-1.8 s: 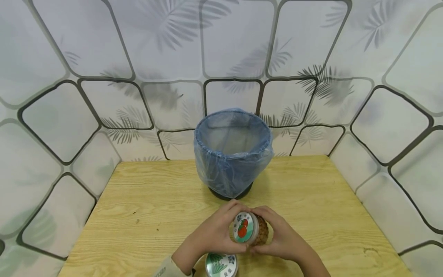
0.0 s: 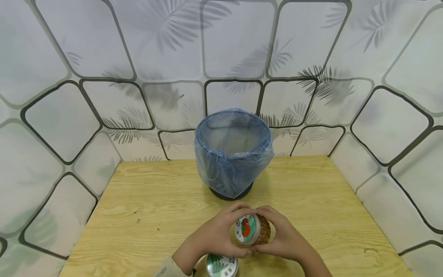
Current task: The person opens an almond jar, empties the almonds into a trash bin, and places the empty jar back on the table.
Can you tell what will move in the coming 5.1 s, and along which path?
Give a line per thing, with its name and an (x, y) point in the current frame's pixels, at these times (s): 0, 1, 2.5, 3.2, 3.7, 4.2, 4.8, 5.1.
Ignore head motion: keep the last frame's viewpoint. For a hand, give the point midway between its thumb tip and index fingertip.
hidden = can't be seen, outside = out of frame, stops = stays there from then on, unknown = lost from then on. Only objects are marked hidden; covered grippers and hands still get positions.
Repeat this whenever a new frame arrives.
round jar lid with red tomato picture: (246, 229) (245, 228) (231, 219) (224, 218) (218, 220) (218, 223) stops
left hand: (255, 230) (251, 227) (238, 218) (231, 216) (223, 219) (222, 221) (223, 211) (221, 208)

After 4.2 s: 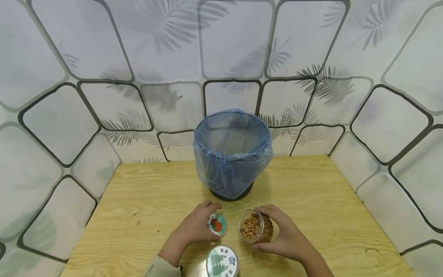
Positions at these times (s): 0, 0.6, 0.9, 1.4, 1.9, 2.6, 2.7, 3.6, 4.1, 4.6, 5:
left hand: (222, 222) (222, 212) (221, 209) (219, 203) (214, 197) (207, 184) (207, 183) (203, 161) (202, 154) (206, 146) (218, 137)

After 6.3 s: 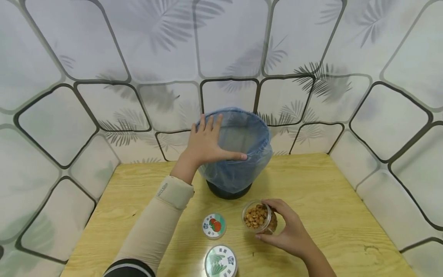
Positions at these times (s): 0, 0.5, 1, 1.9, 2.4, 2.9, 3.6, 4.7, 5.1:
clear plastic almond jar: (260, 218) (260, 216) (263, 214) (278, 192) (285, 176) (286, 162) (287, 144) (280, 129) (274, 125)
right hand: (258, 217) (259, 216) (263, 213) (279, 193) (285, 177) (287, 162) (288, 145) (278, 129) (271, 126)

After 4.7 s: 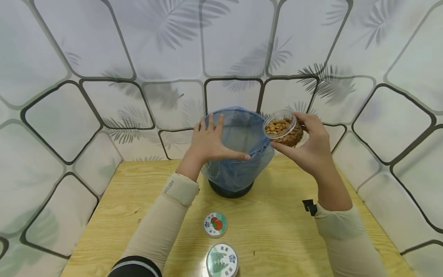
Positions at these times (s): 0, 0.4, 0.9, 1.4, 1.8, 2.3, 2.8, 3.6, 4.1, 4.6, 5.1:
clear plastic almond jar: (284, 129) (278, 125) (271, 125) (271, 123) (270, 123) (270, 123) (270, 122) (269, 122) (268, 122) stops
right hand: (282, 129) (275, 127) (270, 126) (269, 123) stops

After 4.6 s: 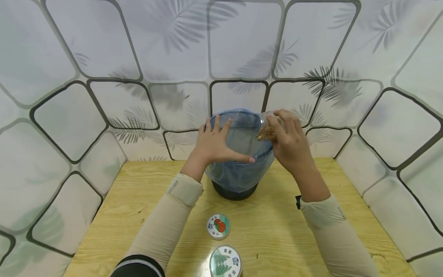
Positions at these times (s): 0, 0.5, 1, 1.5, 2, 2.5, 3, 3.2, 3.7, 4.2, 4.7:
clear plastic almond jar: (271, 126) (271, 126) (270, 125) (269, 126) (265, 127) (273, 126) (290, 133) (296, 139) (294, 160) (289, 177) (284, 190)
right hand: (274, 124) (275, 124) (276, 124) (275, 125) (268, 126) (275, 125) (293, 133) (297, 138) (295, 156) (286, 174) (280, 188)

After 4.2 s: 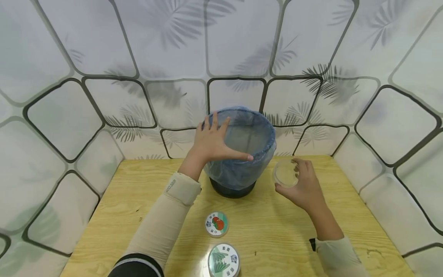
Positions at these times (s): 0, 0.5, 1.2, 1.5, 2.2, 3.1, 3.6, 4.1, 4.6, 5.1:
clear plastic almond jar: (287, 175) (282, 188) (281, 196) (280, 196) (281, 196) (279, 198) stops
right hand: (284, 172) (278, 186) (278, 192) (277, 193) (278, 193) (277, 195) stops

